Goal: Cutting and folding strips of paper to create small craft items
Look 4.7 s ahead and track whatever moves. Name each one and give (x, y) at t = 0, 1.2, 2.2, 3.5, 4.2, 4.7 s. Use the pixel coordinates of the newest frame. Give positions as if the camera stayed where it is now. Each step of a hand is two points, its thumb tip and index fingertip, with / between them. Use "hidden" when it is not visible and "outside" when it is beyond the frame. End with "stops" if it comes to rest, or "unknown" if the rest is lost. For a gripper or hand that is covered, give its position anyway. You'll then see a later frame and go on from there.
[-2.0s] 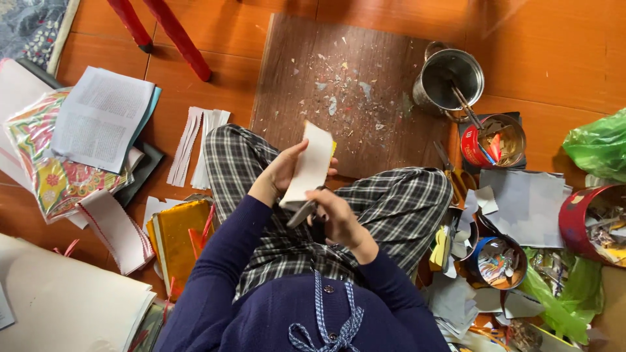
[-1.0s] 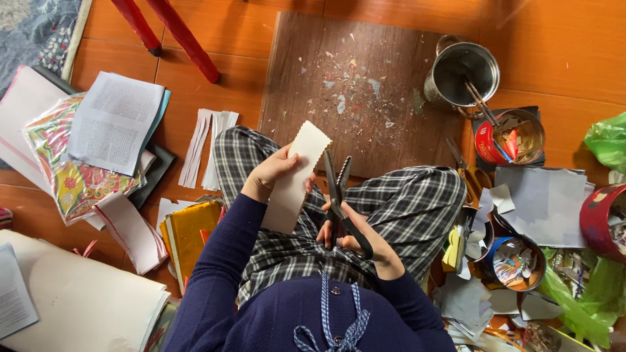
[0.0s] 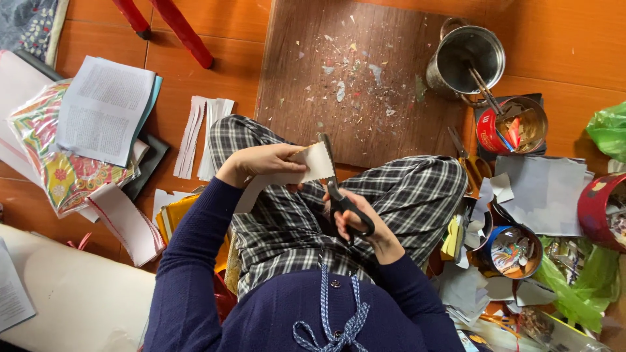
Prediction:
black pinking shears: (336, 194) (419, 119) stops
white and yellow zigzag-edged paper strips: (284, 174) (314, 105) (323, 114) (325, 118) (323, 121) (327, 114)
left hand: (308, 170)/(310, 171) (323, 100)/(324, 99) (333, 116)/(327, 117) (332, 115)/(325, 118) (326, 117)/(326, 121) (332, 119)/(324, 118)
right hand: (347, 214)/(326, 195) (322, 143)/(323, 149) (328, 141)/(334, 146) (355, 121)/(363, 112) (354, 130)/(355, 137) (342, 143)/(348, 129)

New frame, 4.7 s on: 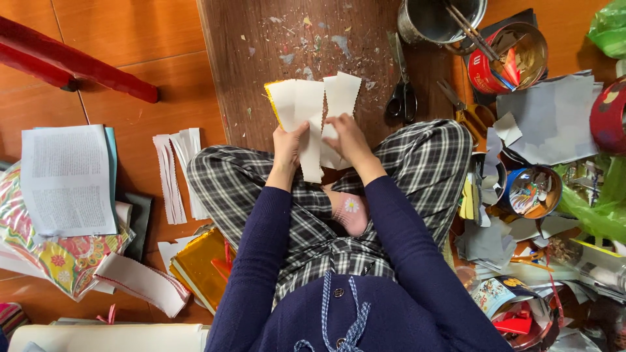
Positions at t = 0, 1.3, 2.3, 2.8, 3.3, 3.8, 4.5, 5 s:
white and yellow zigzag-edged paper strips: (301, 125) (306, 115) (347, 150) (400, 178) (550, 318) outside outside hidden
white and yellow zigzag-edged paper strips: (339, 117) (330, 129) (345, 107) (345, 107) (345, 107) (345, 107) (326, 101) (307, 137)
left hand: (308, 119)/(299, 119) (313, 123)/(302, 118) (286, 101)/(302, 98) (309, 104)/(321, 94) (318, 106)/(315, 98) (308, 106)/(309, 100) (317, 120)/(314, 114) (298, 102)/(304, 99)
right hand: (326, 140)/(328, 124) (325, 119)/(331, 118) (321, 136)/(317, 135) (363, 153)/(355, 151) (545, 305)/(542, 306) (492, 175)/(496, 168) (327, 108)/(346, 94) (307, 144)/(308, 119)

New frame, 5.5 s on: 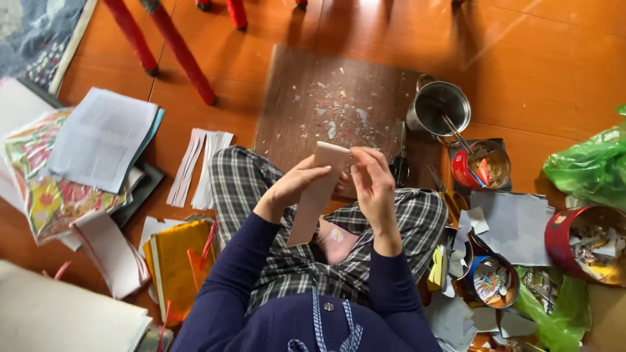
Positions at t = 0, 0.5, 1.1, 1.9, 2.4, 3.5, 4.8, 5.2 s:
white and yellow zigzag-edged paper strips: (317, 192) (320, 205) (315, 201) (337, 174) (331, 173) (313, 227) (322, 203) (322, 206)
left hand: (342, 169)/(344, 157) (347, 189)/(360, 184) (343, 190)/(347, 196) (288, 180)/(297, 172) (291, 170)/(295, 151) (317, 214)/(329, 211) (324, 192)/(328, 203) (329, 192)/(332, 204)
right hand: (353, 166)/(353, 149) (345, 173)/(344, 167) (344, 181)/(345, 176) (381, 172)/(378, 175) (376, 173)/(375, 177) (363, 207)/(353, 210) (320, 181)/(324, 182) (322, 180)/(327, 185)

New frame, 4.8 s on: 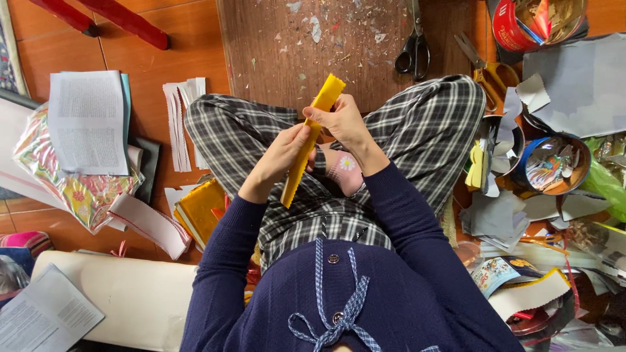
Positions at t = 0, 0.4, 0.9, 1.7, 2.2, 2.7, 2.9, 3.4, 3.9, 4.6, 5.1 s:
white and yellow zigzag-edged paper strips: (312, 139) (312, 143) (311, 148) (314, 140) (316, 132) (332, 104) (347, 93) (350, 78) (341, 78) (355, 81) (298, 59)
left hand: (309, 127)/(319, 137) (315, 126)/(324, 137) (316, 135)/(321, 149) (319, 121)/(323, 137) (318, 115)/(324, 129) (323, 119)/(331, 129) (331, 130)/(337, 143) (323, 134)/(321, 144) (326, 112)/(331, 128) (313, 102)/(312, 109) (273, 22)/(274, 24)
right hand: (304, 112)/(311, 111) (305, 111)/(313, 115) (316, 101)/(322, 103) (307, 110)/(311, 112) (347, 73)/(337, 85) (313, 108)/(320, 115) (327, 92)/(332, 97) (319, 99)/(326, 102) (310, 101)/(315, 101) (392, 48)/(389, 54) (373, 65)/(368, 62)

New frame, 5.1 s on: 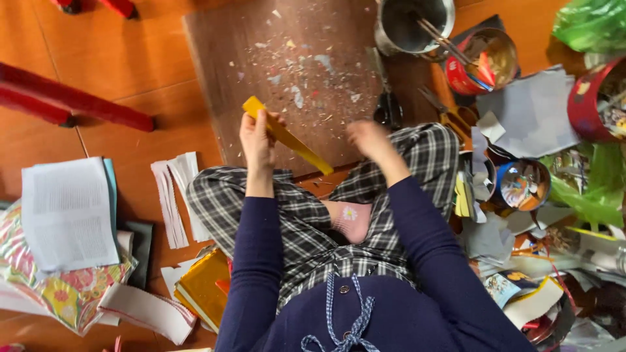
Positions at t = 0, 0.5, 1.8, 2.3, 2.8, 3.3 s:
black pinking shears: (386, 96) (372, 93) (344, 183) (348, 159) (382, 103) (382, 103)
white and yellow zigzag-edged paper strips: (288, 137) (281, 150) (268, 189) (276, 164) (277, 209) (280, 200)
small yellow paper scrap: hidden hidden hidden (317, 139) (324, 120) (377, 97)
left hand: (262, 110)/(261, 110) (258, 109)/(268, 117) (312, 140)/(302, 152) (287, 124)/(286, 133) (261, 157)/(266, 162) (264, 148)/(274, 157)
right hand: (353, 130)/(348, 128) (363, 116)/(378, 87) (335, 206)/(329, 164) (334, 177)/(339, 145) (319, 122)/(328, 110) (369, 104)/(369, 104)

